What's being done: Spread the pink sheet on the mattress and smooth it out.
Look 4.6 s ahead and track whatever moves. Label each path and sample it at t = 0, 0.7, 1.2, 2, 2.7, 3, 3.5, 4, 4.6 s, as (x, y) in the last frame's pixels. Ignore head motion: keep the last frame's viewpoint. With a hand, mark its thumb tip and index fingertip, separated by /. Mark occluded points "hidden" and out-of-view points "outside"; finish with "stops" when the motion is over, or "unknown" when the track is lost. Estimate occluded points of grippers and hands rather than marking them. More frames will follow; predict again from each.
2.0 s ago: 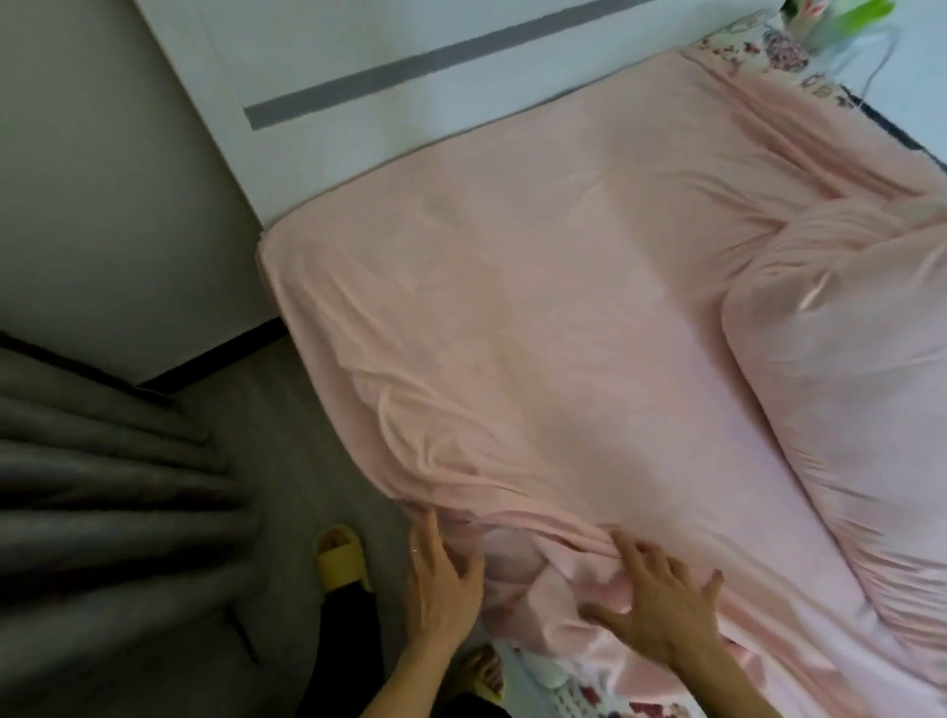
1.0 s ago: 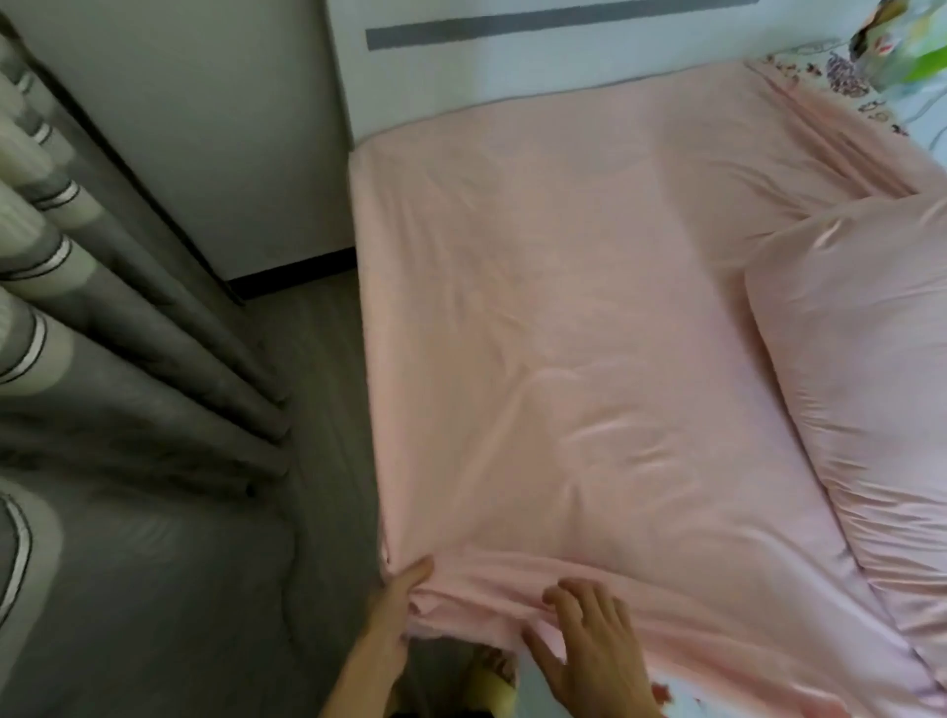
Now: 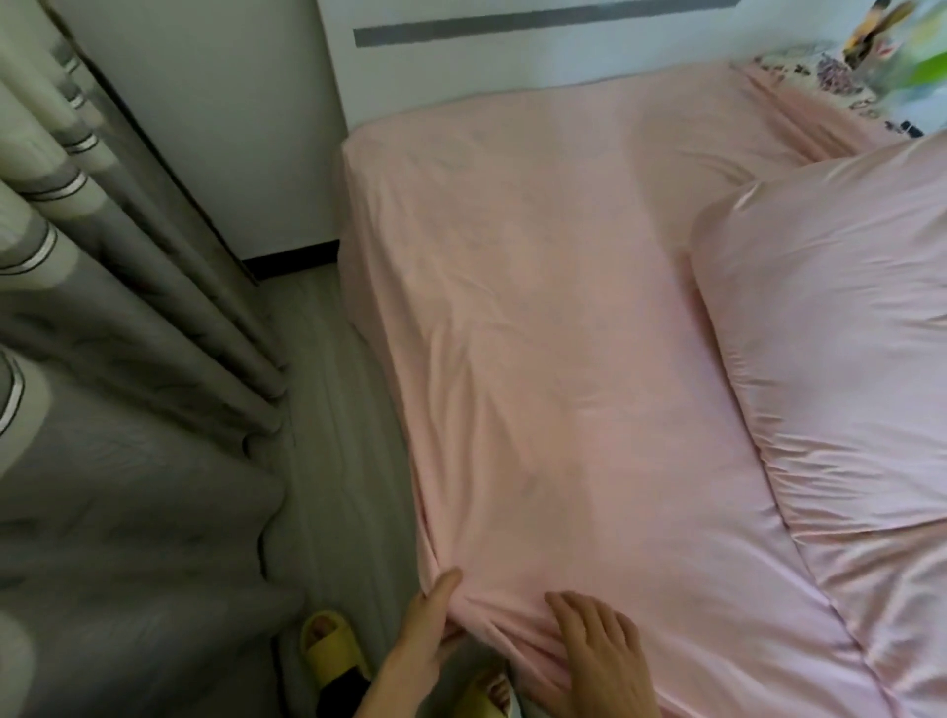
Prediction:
pink bed sheet: (592, 400) (627, 404) (631, 427) (625, 637) outside outside outside outside outside
left hand: (466, 573)/(463, 587) (579, 582)/(573, 572) (616, 638)/(610, 652) outside outside outside outside outside outside
right hand: (527, 697)/(546, 627) (678, 560)/(689, 575) (642, 687)/(639, 698) outside outside outside outside outside outside

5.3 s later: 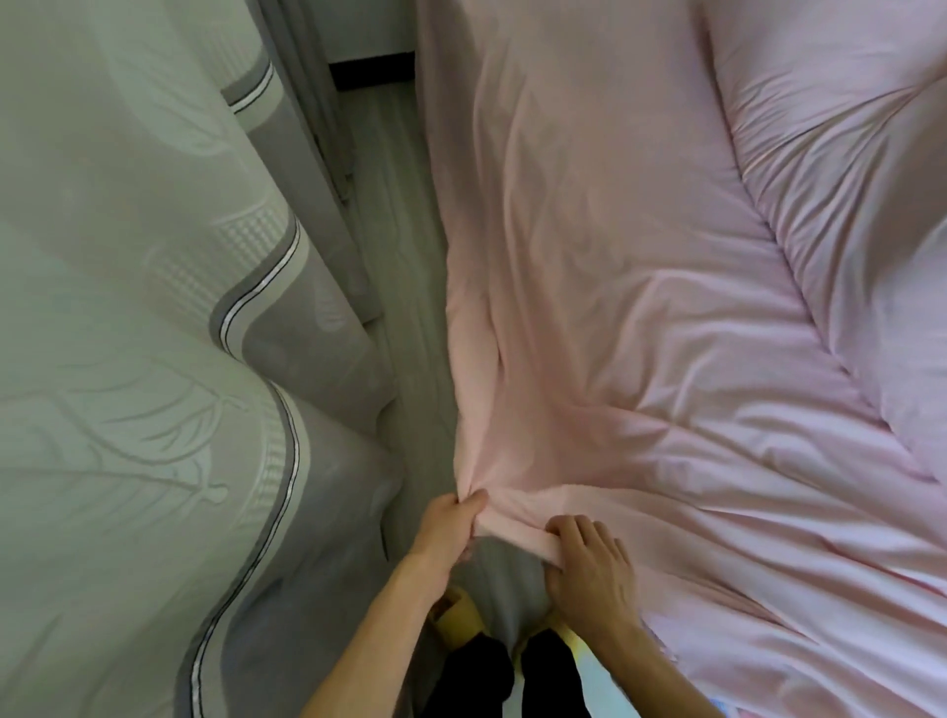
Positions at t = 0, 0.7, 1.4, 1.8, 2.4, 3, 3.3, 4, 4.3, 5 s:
pink bed sheet: (644, 340) (668, 327) (684, 376) (713, 414) (744, 474) (775, 535) (760, 600) (763, 501) (763, 501) (817, 534)
left hand: (486, 494)/(490, 508) (527, 543)/(542, 570) (711, 679)/(703, 672) outside unknown
right hand: (550, 566)/(549, 538) (589, 625)/(587, 587) (738, 684)/(730, 708) outside outside outside outside outside outside outside

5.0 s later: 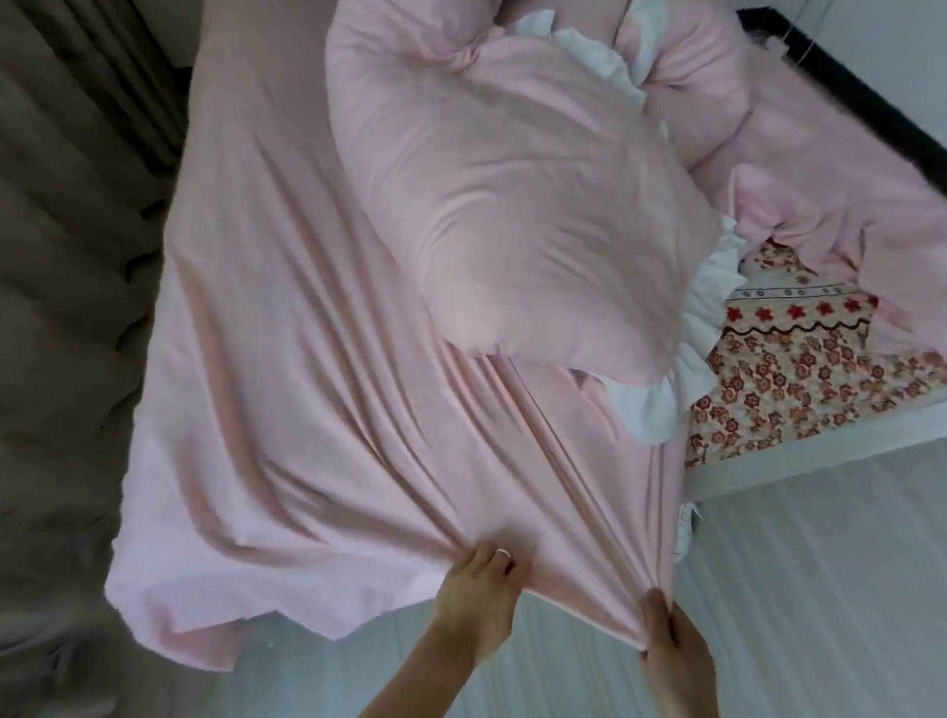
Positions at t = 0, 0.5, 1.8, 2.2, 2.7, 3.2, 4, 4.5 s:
pink bed sheet: (370, 355) (361, 359) (328, 345) (335, 331) (339, 321) (312, 262) (347, 263) (331, 230)
left hand: (493, 599)/(518, 571) (336, 575)/(338, 536) (29, 653)/(32, 645) (103, 538)/(117, 538) (98, 511)/(83, 526) (124, 364)/(122, 325) (137, 326)/(139, 342) (170, 271)/(177, 284)
right hand: (643, 578)/(632, 609) (473, 575)/(473, 588) (53, 693)/(74, 707) (125, 585)/(145, 605) (122, 462)/(158, 436) (175, 383)/(222, 356) (188, 272)/(247, 262) (148, 217)/(200, 206)

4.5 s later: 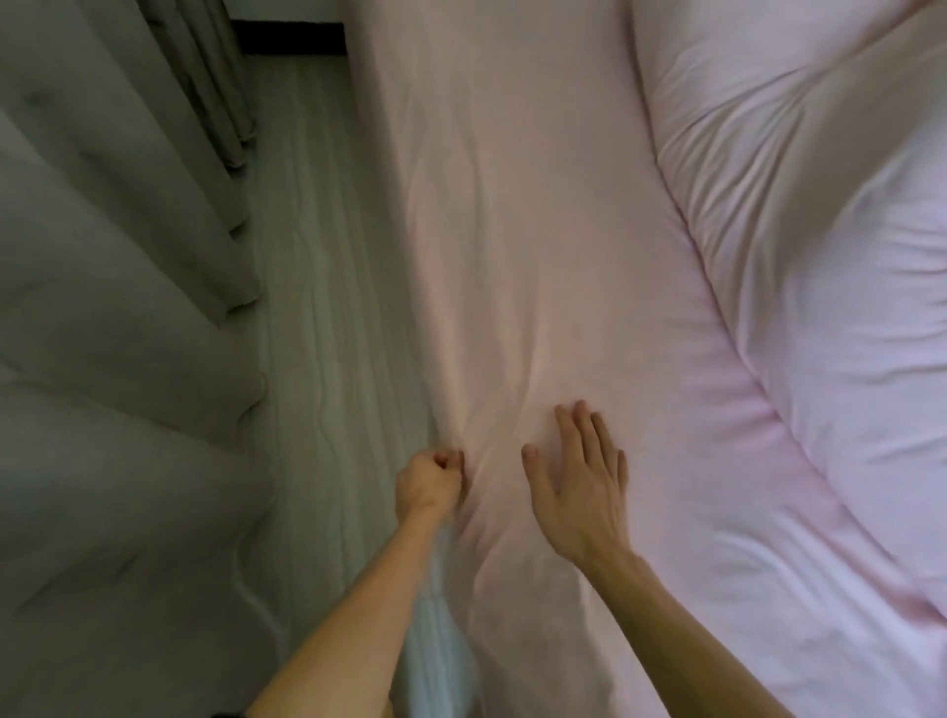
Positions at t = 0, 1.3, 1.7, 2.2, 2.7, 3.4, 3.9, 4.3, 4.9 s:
pink bed sheet: (592, 355) (529, 143) (541, 131) (541, 102) (525, 63) (501, 20) outside outside outside
left hand: (456, 453)/(456, 466) (416, 292)/(418, 299) (400, 253)/(394, 260) (414, 181)/(411, 199) (380, 149)/(377, 167) (366, 120)/(365, 130) (383, 70)/(382, 81) (362, 67)/(362, 76) (347, 4)/(347, 12)
right hand: (534, 448)/(566, 404) (492, 202)/(514, 189) (494, 190)/(513, 177) (507, 170)/(526, 145) (429, 133)/(424, 121) (418, 73)/(430, 61) (413, 44)/(442, 18) (418, 15)/outside outside

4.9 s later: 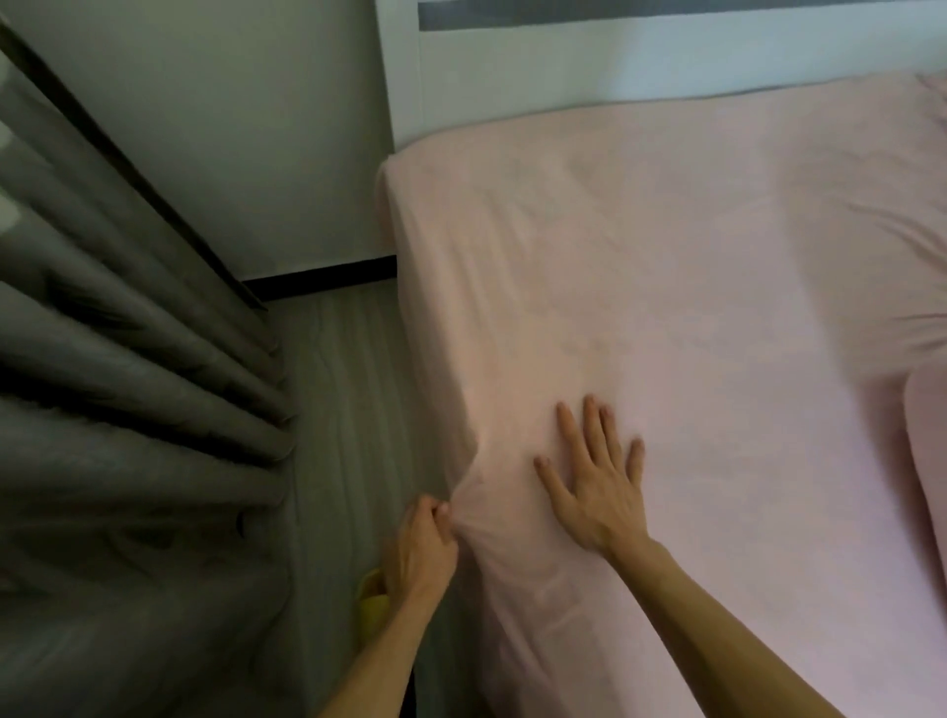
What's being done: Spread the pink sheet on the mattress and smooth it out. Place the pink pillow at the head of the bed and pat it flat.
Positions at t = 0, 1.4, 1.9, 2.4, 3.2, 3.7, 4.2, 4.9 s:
pink bed sheet: (681, 385) (634, 307) (616, 265) (627, 255) (688, 249) (712, 290) (700, 423) outside
left hand: (442, 504)/(444, 522) (408, 309)/(413, 310) (385, 208)/(393, 225) (396, 151)/(397, 172) (456, 159)/(459, 147) (506, 224)/(521, 198) (596, 366)/(584, 349) outside
right hand: (541, 456)/(570, 401) (451, 308)/(483, 262) (423, 266)/(420, 231) (439, 200)/(455, 165) (450, 217)/(461, 204) (545, 346)/(591, 318) (686, 637)/(757, 689) outside

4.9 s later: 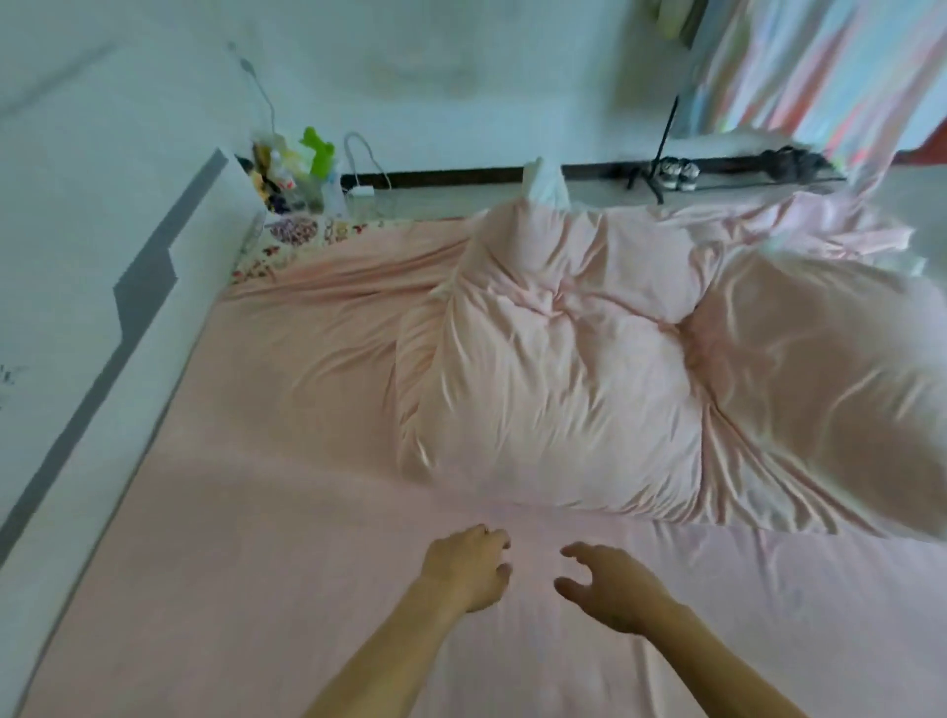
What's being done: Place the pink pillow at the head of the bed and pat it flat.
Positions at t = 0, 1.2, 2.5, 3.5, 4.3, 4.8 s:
pink ruffled duvet: (681, 370) (674, 380) (680, 350) (580, 405) stops
pink pillow: hidden (625, 233) outside (178, 526) (185, 427) (174, 450)
left hand: (507, 559)/(504, 534) (584, 356)/(559, 334) (620, 236)/(569, 258) (0, 489)/outside (128, 457)/(98, 449) (72, 498)/(51, 505)
right hand: (552, 582)/(563, 549) (655, 291)/(654, 301) outside (270, 424)/(278, 452) (240, 469)/(305, 478) (217, 498)/(284, 512)

